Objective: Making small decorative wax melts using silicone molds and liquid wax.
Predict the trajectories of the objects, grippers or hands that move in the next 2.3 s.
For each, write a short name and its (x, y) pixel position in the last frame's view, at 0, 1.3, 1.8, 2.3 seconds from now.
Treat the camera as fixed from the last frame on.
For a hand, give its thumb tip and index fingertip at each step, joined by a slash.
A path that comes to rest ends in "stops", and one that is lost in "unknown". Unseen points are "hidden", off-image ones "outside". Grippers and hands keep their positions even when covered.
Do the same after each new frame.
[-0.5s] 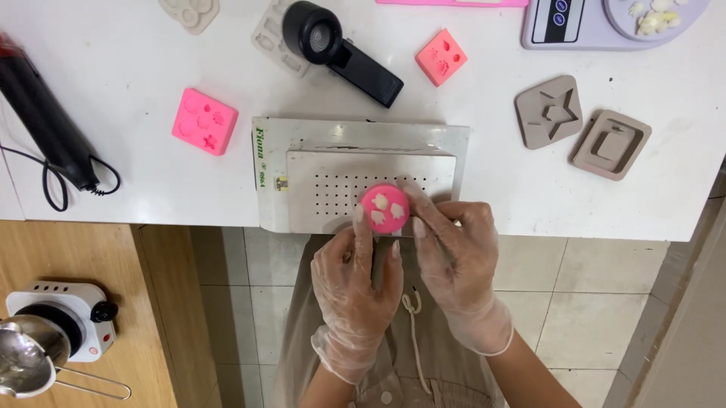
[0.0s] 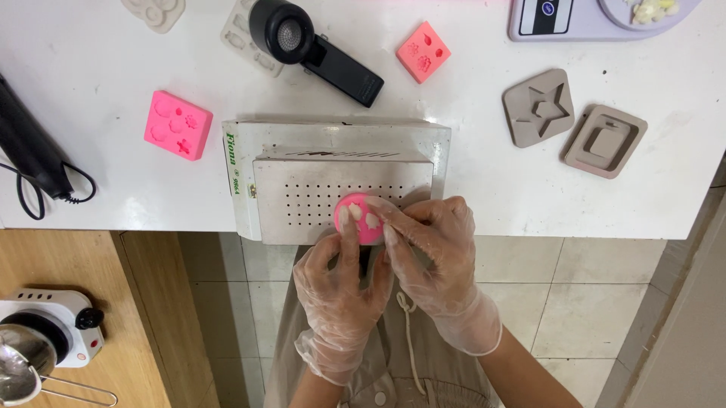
left hand: (381, 244)/(351, 206) (381, 247)/(353, 210) (382, 245)/(352, 207) (384, 247)/(339, 216)
right hand: (381, 229)/(373, 206) (389, 225)/(380, 203) (373, 228)/(364, 212) (383, 221)/(382, 186)

